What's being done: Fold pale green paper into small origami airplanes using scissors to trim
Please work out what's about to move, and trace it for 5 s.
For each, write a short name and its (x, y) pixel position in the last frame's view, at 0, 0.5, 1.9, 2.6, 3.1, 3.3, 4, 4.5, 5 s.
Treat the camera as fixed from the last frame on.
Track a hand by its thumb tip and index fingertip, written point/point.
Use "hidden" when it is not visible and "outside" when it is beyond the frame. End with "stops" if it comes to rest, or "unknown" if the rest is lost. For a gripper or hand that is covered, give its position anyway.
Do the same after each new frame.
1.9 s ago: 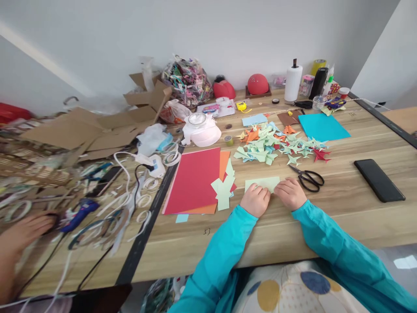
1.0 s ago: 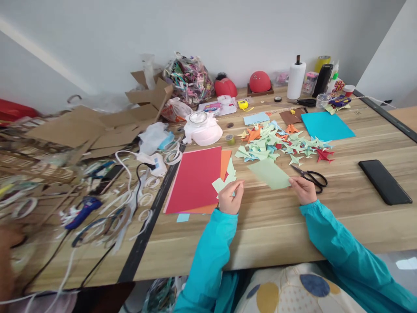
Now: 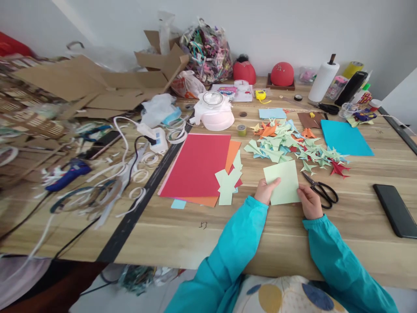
black-handled scissors: (320, 190) (320, 190) (315, 189) (304, 196) (304, 194) (303, 203) (301, 205) stops
pale green paper sheet: (283, 183) (272, 174) (270, 174) (262, 171) (263, 171) (263, 171) (264, 171) (268, 174) (268, 174)
left hand: (281, 179)/(282, 177) (267, 167)/(266, 167) (270, 171)/(267, 168) (259, 168)/(257, 163) (259, 168)/(259, 163) (259, 167)/(260, 163) (261, 168)/(260, 163) (266, 172)/(265, 165) (267, 172)/(267, 167)
right hand: (297, 190)/(293, 186) (299, 190)/(294, 187) (319, 194)/(319, 188) (302, 193)/(295, 186) (313, 188)/(292, 185) (311, 193)/(286, 195) (305, 196)/(283, 198) (305, 196)/(286, 183) (303, 196)/(286, 183)

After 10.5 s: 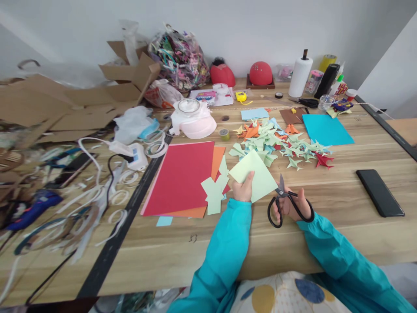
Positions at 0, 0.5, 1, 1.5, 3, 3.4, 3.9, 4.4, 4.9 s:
pale green paper sheet: (254, 176) (252, 176) (256, 177) (254, 176) (261, 184) (261, 186) (262, 188) (260, 185) (264, 189)
left hand: (252, 171)/(245, 166) (252, 171)/(244, 165) (255, 172)/(250, 167) (253, 171)/(246, 165) (256, 175)/(256, 175) (259, 177)/(256, 175) (261, 179)/(258, 175) (256, 175)/(253, 171) (261, 180)/(260, 176)
right hand: (301, 188)/(271, 181) (298, 188)/(270, 182) (301, 187)/(271, 182) (301, 185)/(272, 180) (300, 188)/(272, 190) (300, 189)/(274, 191) (300, 187)/(272, 191) (304, 183)/(275, 183) (302, 185)/(272, 187)

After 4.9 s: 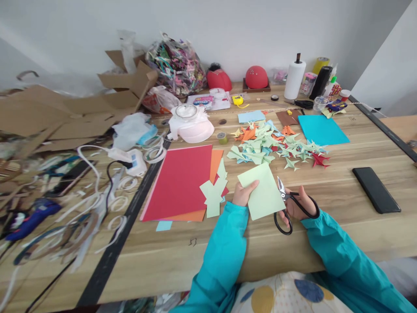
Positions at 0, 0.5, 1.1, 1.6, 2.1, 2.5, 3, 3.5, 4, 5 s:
pale green paper sheet: (261, 190) (260, 188) (263, 192) (268, 197) (268, 202) (268, 202) (268, 200) (269, 203) stops
left hand: (259, 181)/(257, 177) (257, 179)/(254, 175) (260, 182)/(258, 177) (266, 187)/(264, 181) (260, 184)/(260, 180) (262, 184)/(260, 181) (260, 183)/(256, 181) (262, 186)/(260, 181) stops
right hand: (299, 184)/(270, 188) (302, 183)/(272, 183) (303, 183)/(273, 181) (300, 185)/(273, 182) (300, 186)/(271, 188) (299, 186)/(271, 188) (304, 183)/(275, 180) (302, 185)/(272, 184) (302, 182)/(274, 180) (303, 183)/(273, 184)

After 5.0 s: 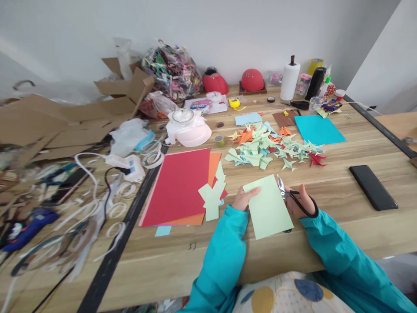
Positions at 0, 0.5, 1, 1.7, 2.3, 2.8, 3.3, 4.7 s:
black-handled scissors: (289, 199) (290, 196) (290, 199) (290, 197) (291, 196) (291, 194) (291, 194) (314, 194)
pale green paper sheet: (268, 206) (268, 204) (269, 209) (270, 210) (270, 212) (272, 210) (271, 210) (265, 197)
left hand: (262, 188)/(259, 184) (260, 186)/(259, 184) (264, 190)/(262, 185) (265, 192)/(264, 188) (267, 194)/(268, 189) (268, 192)/(268, 188) (268, 192)/(268, 188) (256, 182)/(256, 180)
right hand: (300, 183)/(271, 185) (303, 181)/(274, 177) (300, 184)/(272, 183) (300, 184)/(272, 183) (301, 182)/(271, 181) (302, 182)/(275, 175) (301, 181)/(273, 176) (310, 196)/(311, 188)

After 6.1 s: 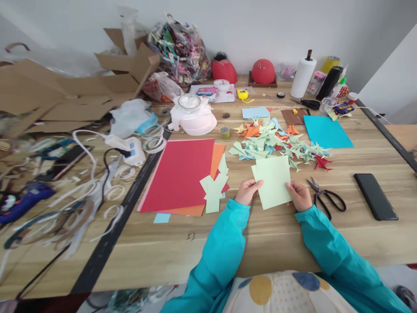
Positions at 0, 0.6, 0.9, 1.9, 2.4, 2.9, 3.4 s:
pale green paper sheet: (273, 182) (284, 171) (286, 170) (272, 186) (272, 185) (273, 187) (274, 190)
pale green paper sheet: hidden (259, 185) (217, 193) (214, 195) stops
left hand: (264, 182)/(265, 183) (251, 187)/(250, 188) (204, 190)/(205, 182) (264, 197)/(269, 196) (259, 193)/(260, 194) (257, 192)/(254, 186) (282, 214)/(277, 196)
right hand: (285, 184)/(283, 189) (297, 179)/(293, 181) (302, 181)/(297, 178) (290, 193)/(284, 190) (288, 190)/(288, 189) (288, 189)/(293, 177) (290, 189)/(291, 180)

